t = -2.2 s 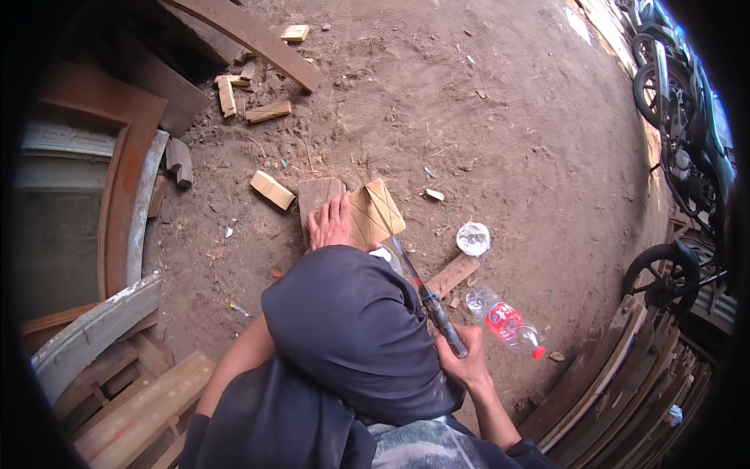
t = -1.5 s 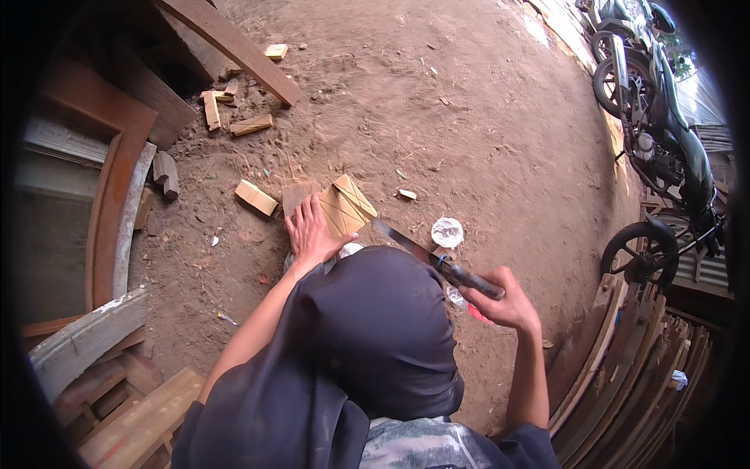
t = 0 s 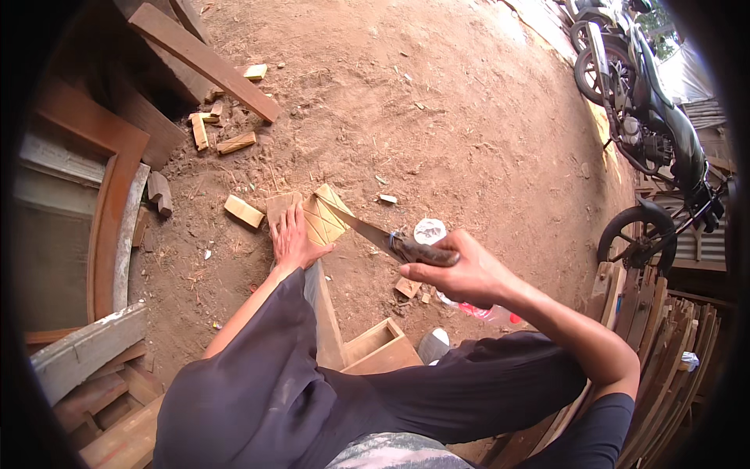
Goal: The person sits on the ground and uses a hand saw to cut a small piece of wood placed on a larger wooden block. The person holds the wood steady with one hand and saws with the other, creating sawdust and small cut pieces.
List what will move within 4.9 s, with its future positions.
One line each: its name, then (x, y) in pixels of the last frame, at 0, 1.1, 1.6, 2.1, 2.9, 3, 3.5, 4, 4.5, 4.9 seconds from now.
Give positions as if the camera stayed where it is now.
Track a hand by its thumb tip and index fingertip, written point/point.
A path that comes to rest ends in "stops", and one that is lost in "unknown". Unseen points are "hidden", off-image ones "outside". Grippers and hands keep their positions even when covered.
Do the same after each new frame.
hand saw with dark handle: (393, 243) (375, 298) (376, 297) (376, 305) (371, 302) (370, 299) (362, 275) (363, 263) (365, 269) (374, 306)
small light wood board with zigzag markings: (320, 219) (336, 225) (332, 223) (330, 227) stops
left hand: (330, 246)/(300, 200) (335, 255)/(323, 202) (329, 253)/(317, 200) stops
right hand: (405, 271)/(431, 286) (371, 342)/(394, 359) (366, 341)/(389, 355) (380, 341)/(393, 362) (378, 339)/(392, 361) (377, 336)/(391, 359) (371, 314)/(385, 336) (370, 296)/(383, 319) (372, 303)/(383, 325) (379, 346)/(391, 360)

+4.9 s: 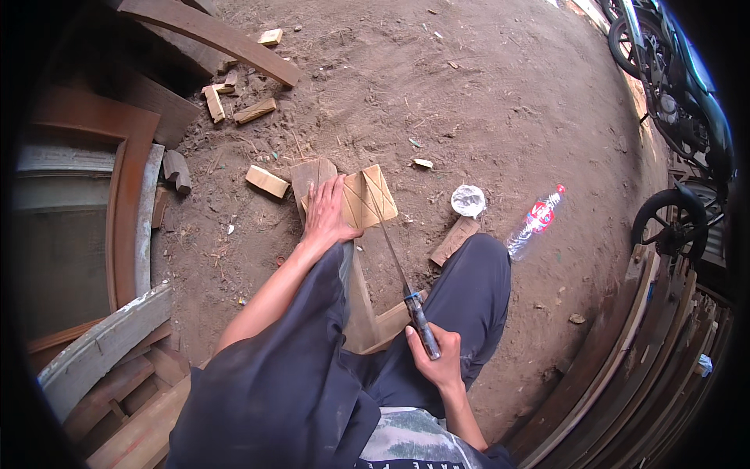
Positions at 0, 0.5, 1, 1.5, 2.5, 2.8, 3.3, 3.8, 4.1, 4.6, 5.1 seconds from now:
hand saw with dark handle: (407, 288) (413, 284) (413, 284) (413, 284) (410, 282) (412, 270) (402, 262) (412, 279) (400, 248) (413, 287) (411, 278)
clear plastic bottle with red label: (537, 219) (537, 219) (548, 243) (548, 278) stops
small light wood board with zigzag markings: (359, 200) (356, 199) (341, 196) (359, 197) (358, 200) (357, 200) (357, 202) (359, 204) (359, 201) (359, 206) (359, 200)
left hand: (360, 229)/(342, 174) (356, 230)/(339, 175) (340, 229)/(324, 174) (357, 230)/(341, 174) (361, 230)/(341, 174) (362, 229)/(343, 175) (360, 231)/(344, 176) (365, 232)/(346, 175) stops
right hand: (410, 330)/(423, 345) (531, 212)/(556, 230) (531, 239)/(548, 242) (526, 268)/(554, 273) (418, 323)/(435, 341) (425, 304)/(434, 325) (411, 299)/(422, 321) (419, 314)/(432, 336) (405, 288)/(422, 310) (424, 327)/(437, 351) (418, 315)/(433, 339)

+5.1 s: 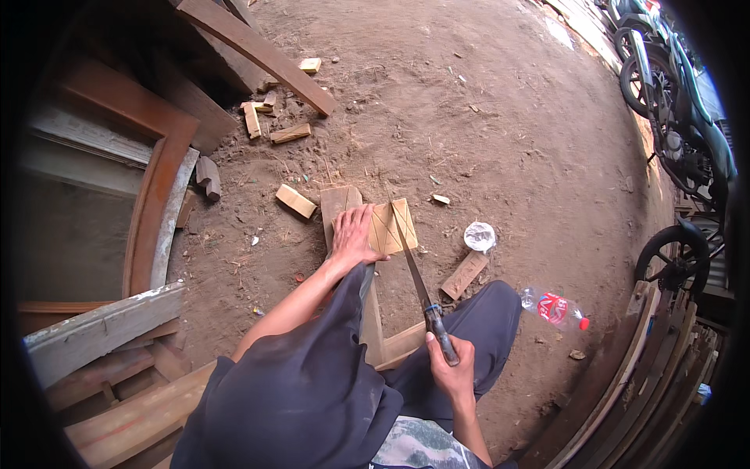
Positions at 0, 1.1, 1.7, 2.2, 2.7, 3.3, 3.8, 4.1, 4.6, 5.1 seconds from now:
hand saw with dark handle: (425, 300) (416, 275) (425, 308) (426, 311) (416, 273) (425, 307) (432, 313) (415, 276) stops
right hand: (429, 334)/(440, 358) (416, 305)/(427, 328) (428, 339)/(437, 361) (430, 340)/(441, 363) (419, 305)/(429, 328) (427, 335)/(439, 361) (431, 340)/(444, 366) (415, 304)/(429, 330) (416, 302)/(428, 327) (411, 306)/(423, 330)

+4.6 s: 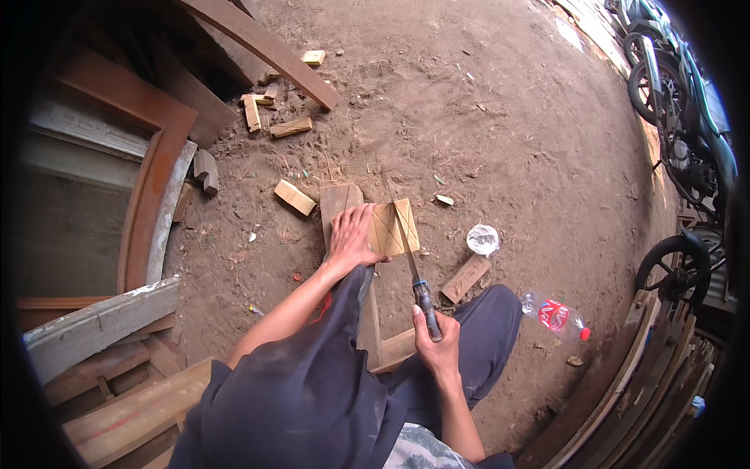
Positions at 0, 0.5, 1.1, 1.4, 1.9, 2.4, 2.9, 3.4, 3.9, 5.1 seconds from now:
hand saw with dark handle: (416, 277) (414, 277) (424, 311) (418, 277) (414, 275) (419, 283) (429, 312) (423, 301) (427, 316) (417, 288)
right hand: (416, 307)/(428, 333) (411, 311)/(422, 337) (424, 347)/(435, 372) (417, 306)/(429, 333) (414, 307)/(425, 333) (419, 316)/(431, 343) (428, 348)/(437, 373) (424, 335)/(435, 359) (425, 350)/(433, 375) (417, 324)/(428, 349)

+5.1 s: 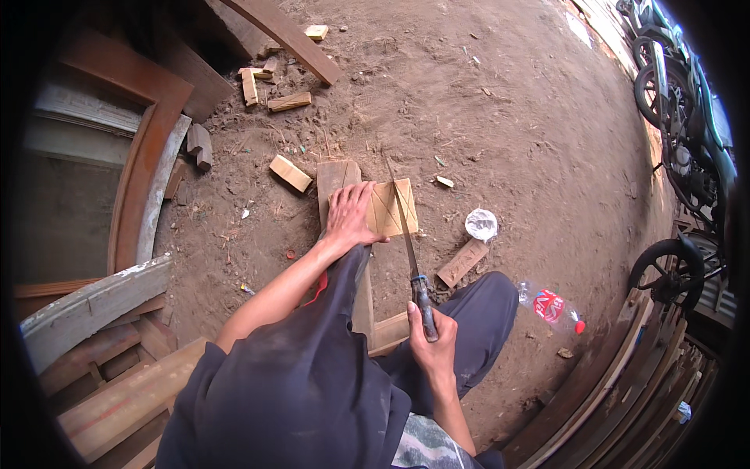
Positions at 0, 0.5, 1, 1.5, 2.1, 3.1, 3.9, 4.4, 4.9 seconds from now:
hand saw with dark handle: (415, 271) (414, 277) (415, 272) (413, 277) (415, 295) (424, 299) stops
right hand: (413, 308)/(424, 334) (409, 313)/(420, 340) (413, 307)/(423, 334) (406, 311)/(420, 340) (410, 335)/(421, 360) (423, 337)/(434, 362) (428, 333)/(437, 359) (427, 343)/(435, 365) (423, 337)/(430, 359)

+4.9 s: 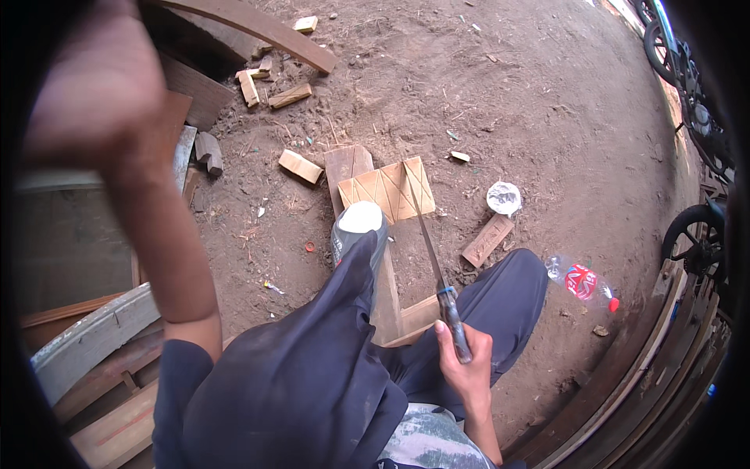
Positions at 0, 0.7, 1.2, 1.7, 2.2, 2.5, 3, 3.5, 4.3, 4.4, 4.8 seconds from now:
hand saw with dark handle: (441, 283) (439, 288) (438, 293) (437, 300) (440, 289) (430, 273) (438, 288) (443, 288) (436, 287) (448, 304) (440, 288)
left hand: outside (397, 221)/(375, 162) stops
right hand: (439, 323)/(450, 346) (440, 324)/(449, 349) (436, 328)/(449, 356) (431, 335)/(443, 361) (438, 323)/(448, 353) (435, 312)/(445, 341) (439, 322)/(448, 350) (443, 327)/(455, 354) (437, 325)/(446, 352) (446, 338)/(455, 365) (443, 322)/(455, 349)

